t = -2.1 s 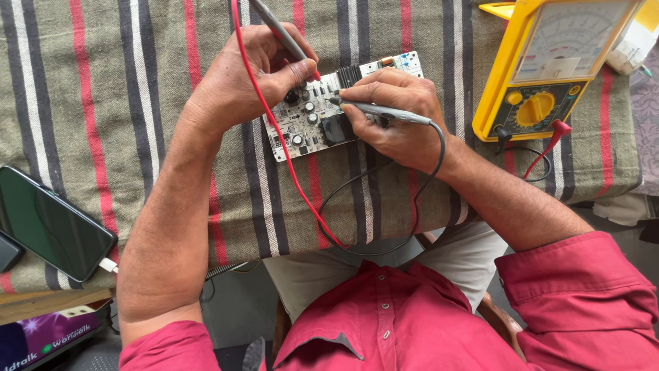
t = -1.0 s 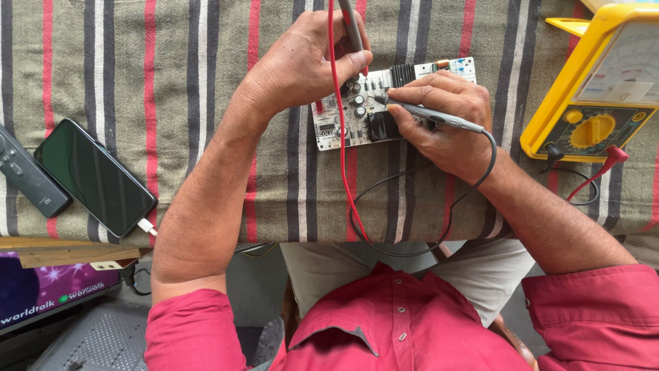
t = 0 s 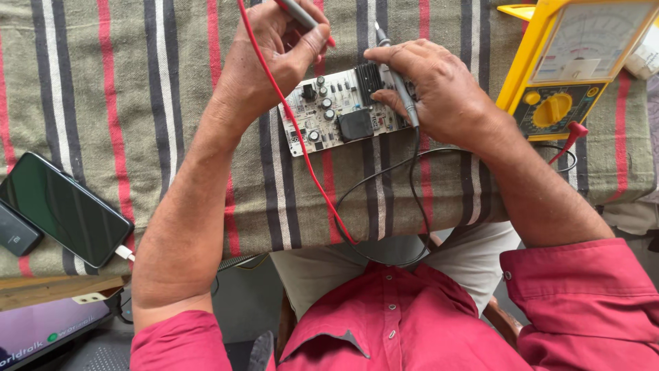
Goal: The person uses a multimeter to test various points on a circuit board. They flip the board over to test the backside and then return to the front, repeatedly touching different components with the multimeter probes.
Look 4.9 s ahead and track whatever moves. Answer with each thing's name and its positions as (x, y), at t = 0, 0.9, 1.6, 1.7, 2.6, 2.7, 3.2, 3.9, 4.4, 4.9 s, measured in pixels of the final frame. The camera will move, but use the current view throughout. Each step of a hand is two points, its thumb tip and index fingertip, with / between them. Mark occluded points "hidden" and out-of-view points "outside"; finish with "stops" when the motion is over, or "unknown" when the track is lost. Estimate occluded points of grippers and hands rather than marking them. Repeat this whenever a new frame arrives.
white circuit board: (355, 108) (333, 69) (346, 66) stops
grey multimeter probe with red lead: (301, 15) (313, 5) (351, 13) (354, 9) (359, 26) (359, 28) (358, 37) (362, 36) stops
grey multimeter probe with black lead: (398, 80) (387, 57) (440, 59) (440, 60) (433, 65) (433, 65) (434, 67) (440, 67) stops
left hand: (323, 31)/(321, 28) (334, 12)/(334, 8) (374, 32)/(363, 29) (373, 31)/(364, 25) (378, 44)/(366, 41) (377, 44)/(365, 43) (376, 47)/(369, 46) stops
right hand: (373, 98)/(370, 51) (372, 54)/(362, 23) (404, 54)/(404, 50) (401, 54)/(401, 49) (394, 61)/(398, 55) (394, 63)/(397, 54) (397, 60)/(400, 58) (401, 58)/(406, 57) stops

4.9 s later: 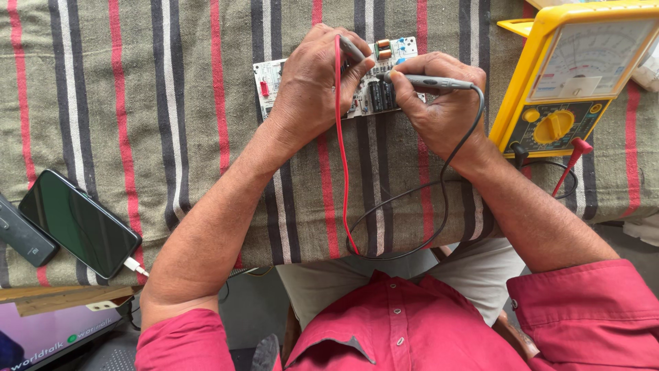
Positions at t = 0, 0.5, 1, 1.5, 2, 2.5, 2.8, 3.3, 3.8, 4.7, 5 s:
left hand: (371, 64)/(362, 60) (372, 64)/(366, 58) (372, 65)/(366, 54) (372, 63)/(363, 59) (374, 68)/(368, 59) (375, 73)/(369, 65) (374, 75)/(370, 67) stops

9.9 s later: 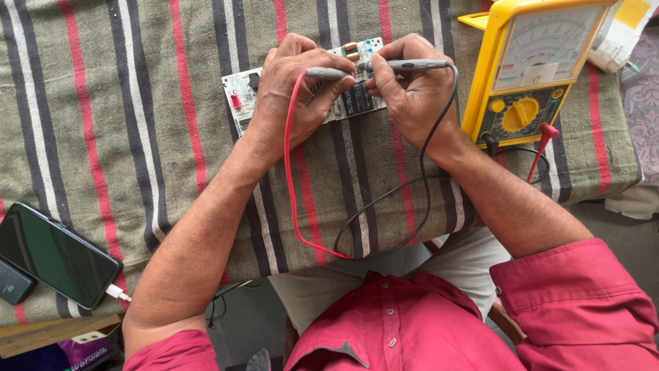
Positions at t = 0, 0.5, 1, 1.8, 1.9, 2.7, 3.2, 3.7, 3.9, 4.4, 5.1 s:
grey multimeter probe with red lead: (326, 73) (329, 70) (331, 75) (333, 82) (333, 82) (334, 72) (335, 74) (329, 65) (330, 62) (337, 64) (341, 69)
grey multimeter probe with black lead: (409, 65) (415, 61) (413, 61) (412, 61) (412, 61) (421, 59) (419, 57) (420, 56) (418, 59) (403, 76) (409, 70)
left hand: (354, 86)/(353, 73) (356, 82)/(353, 73) (358, 87)/(355, 74) (358, 88)/(359, 72) (358, 88)/(359, 71) (358, 79)/(356, 63) (356, 81)/(355, 64) (357, 75)/(353, 63) (358, 71)/(355, 59) (363, 74)/(359, 61) (364, 78)/(360, 62)
right hand: (376, 59)/(375, 63) (381, 54)/(384, 57) (379, 55)/(382, 58) (379, 55)/(380, 60) (379, 55)/(380, 59) (385, 55)/(389, 63) (385, 55)/(386, 64) (386, 53)/(388, 61) (385, 54)/(390, 63) (374, 65)/(384, 74) (375, 61)/(382, 69)

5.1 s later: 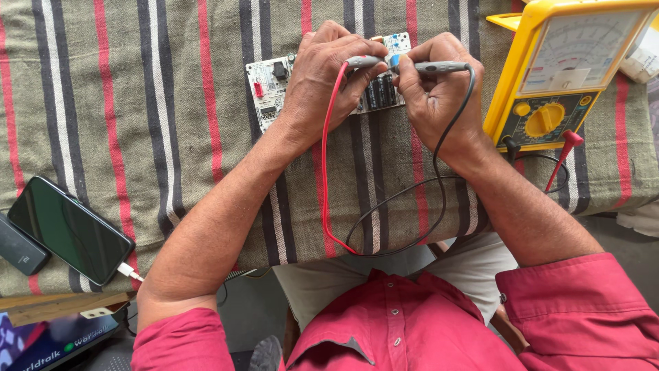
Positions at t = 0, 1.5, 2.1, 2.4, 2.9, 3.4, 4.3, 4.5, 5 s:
grey multimeter probe with red lead: (364, 62) (345, 66) (343, 74) (338, 75) (338, 72) (341, 60) (348, 73) (348, 70) (268, 33)
grey multimeter probe with black lead: (435, 67) (409, 118) (412, 109) (407, 110) (408, 109) (421, 100) (415, 96) (416, 95) (434, 92)
left hand: (387, 73)/(385, 57) (367, 91)/(358, 78) (363, 96)/(358, 84) (362, 98)/(357, 86) (361, 97)/(354, 84) (364, 95)/(359, 83) (372, 100)/(366, 86) (369, 99)/(363, 85) (297, 47)/(294, 41)
right hand: (401, 56)/(407, 65) (376, 109)/(381, 104) (375, 105)/(381, 103) (370, 107)/(377, 106) (369, 105)/(376, 104) (377, 95)/(388, 91) (375, 93)/(382, 90) (375, 92)/(383, 90) (388, 81)/(396, 79)

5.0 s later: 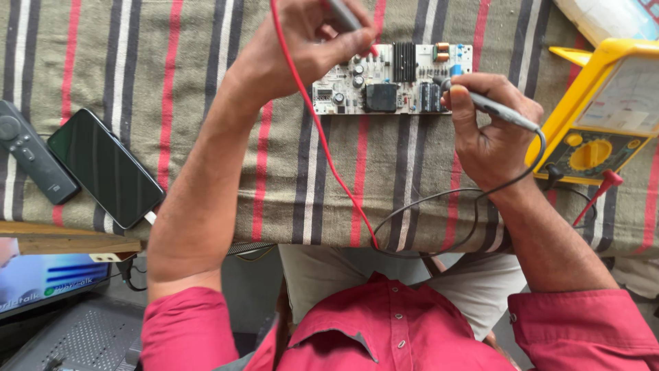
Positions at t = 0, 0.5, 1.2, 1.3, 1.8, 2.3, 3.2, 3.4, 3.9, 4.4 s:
grey multimeter probe with red lead: (347, 18) (308, 25) (295, 17) (297, 18) (315, 8) (303, 5) (314, 5) (317, 9) (313, 24) (324, 49)
grey multimeter probe with black lead: (492, 107) (503, 83) (468, 64) (463, 65) (453, 68) (402, 97) (395, 104) (396, 102) (424, 114) (427, 114)
left hand: (371, 36)/(368, 31) (335, 47)/(334, 47) (336, 39)/(339, 40) (335, 40)/(337, 40) (326, 0)/(335, 11) (326, 11)/(324, 8) (326, 7)/(330, 15) (330, 9)/(334, 19) (336, 31)/(336, 32) (351, 83)/(348, 78)
right hand: (450, 88)/(456, 87) (464, 68)/(462, 58) (441, 46)/(434, 25) (436, 49)/(431, 28) (436, 53)/(431, 28) (378, 116)/(383, 71) (392, 123)/(380, 104) (389, 120)/(379, 99) (388, 111)/(382, 74) (390, 113)/(388, 108)

